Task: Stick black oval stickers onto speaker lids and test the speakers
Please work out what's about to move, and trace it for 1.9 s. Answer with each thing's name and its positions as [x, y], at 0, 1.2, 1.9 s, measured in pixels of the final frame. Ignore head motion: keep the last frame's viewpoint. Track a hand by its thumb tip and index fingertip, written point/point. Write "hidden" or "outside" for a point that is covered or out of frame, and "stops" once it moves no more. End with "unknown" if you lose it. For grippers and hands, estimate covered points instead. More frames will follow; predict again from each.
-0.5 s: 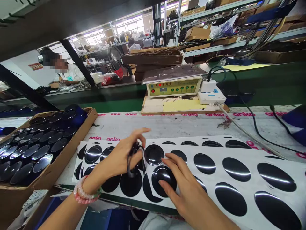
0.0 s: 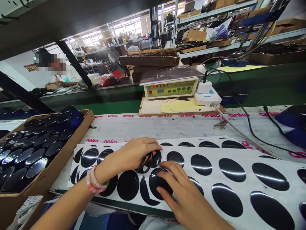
short white sheet of black oval stickers: [215, 180] [218, 182] [223, 185]
bunch of black sticker trim rings: [149, 160] [130, 191] [160, 195]
left hand: [152, 153]/[163, 153] [144, 175]/[152, 173] [154, 177]/[164, 179]
right hand: [163, 184]/[155, 177] [165, 184]/[167, 168] [179, 191]/[176, 178]

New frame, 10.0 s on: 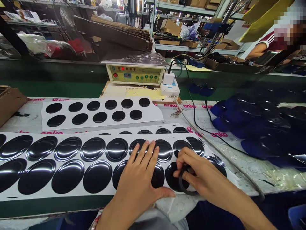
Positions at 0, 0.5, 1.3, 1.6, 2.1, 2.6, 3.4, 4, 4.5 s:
bunch of black sticker trim rings: [188, 179] [184, 174] [186, 157] [187, 153] [186, 150] [276, 179] [169, 152] [165, 151] [179, 205]
left hand: [175, 195]/[159, 147] [175, 195]/[159, 147] [175, 192]/[159, 146] [175, 191]/[160, 147] [175, 190]/[159, 146] [173, 193]/[159, 147] [152, 173]/[138, 143] [151, 172]/[138, 143] [123, 159]/[129, 144]
right hand: [184, 169]/[179, 171] [187, 169]/[176, 164] unknown

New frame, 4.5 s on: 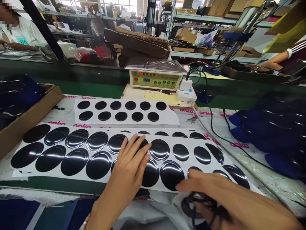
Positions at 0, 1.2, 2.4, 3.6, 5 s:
long white sheet of black oval stickers: [125, 158] [127, 158] [125, 161] [131, 161] [133, 162]
bunch of black sticker trim rings: [203, 208] [182, 185] [235, 185] [194, 201] [170, 180]
left hand: [147, 156]/[152, 144] [148, 160]/[148, 146] [161, 161]/[152, 144] [140, 154]/[143, 141] [137, 155]/[135, 143]
right hand: [204, 204]/[184, 191] [179, 176]/[169, 172] [214, 169]/[197, 151] [199, 186]/[171, 178] [172, 167]/[153, 167]

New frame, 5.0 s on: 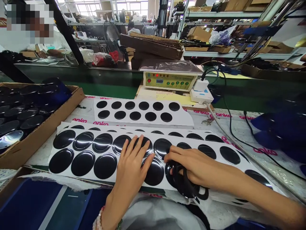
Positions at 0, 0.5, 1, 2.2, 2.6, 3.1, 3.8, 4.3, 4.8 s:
long white sheet of black oval stickers: [148, 160] [147, 160] [160, 161] [172, 164] [172, 164] [171, 164] [180, 165] stops
bunch of black sticker trim rings: [186, 181] hidden hidden [207, 180] [205, 179] [202, 177] [210, 186] [204, 198] [207, 198]
small bunch of black sticker trim rings: hidden hidden hidden hidden hidden hidden hidden [166, 176] [119, 132]
left hand: [151, 153]/[150, 141] [152, 153]/[151, 141] [172, 164]/[173, 149] [175, 149]/[177, 145] [170, 145]/[168, 146] [170, 145]/[174, 151] [167, 170]/[178, 171] [166, 167]/[171, 170] [134, 137]/[130, 136]

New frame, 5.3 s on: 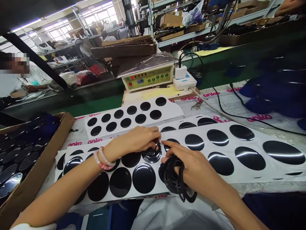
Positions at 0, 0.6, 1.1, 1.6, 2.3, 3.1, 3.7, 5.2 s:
long white sheet of black oval stickers: [177, 160] [171, 162] [169, 162] [169, 163] [172, 162] [171, 163] [170, 164] [173, 163]
bunch of black sticker trim rings: [178, 178] [180, 178] [166, 189] [183, 185] [162, 180] [163, 181] [161, 185] [171, 196]
small bunch of black sticker trim rings: [152, 150] [76, 163] [143, 178] [53, 180] [140, 152] [139, 160] [115, 170] [125, 212]
left hand: [154, 143]/[157, 144] [86, 149]/[72, 152] [136, 166]/[144, 170] [80, 156]/[73, 147] [136, 143]/[144, 148] [139, 148]/[142, 152] [115, 157]/[117, 167] [122, 195]/[136, 175]
right hand: [183, 165]/[167, 162] [182, 163]/[169, 161] [159, 167]/[159, 172] [180, 168]/[172, 170] [164, 163]/[159, 166] [156, 161]/[155, 163] [162, 166]/[149, 156] [167, 172]/[148, 162]

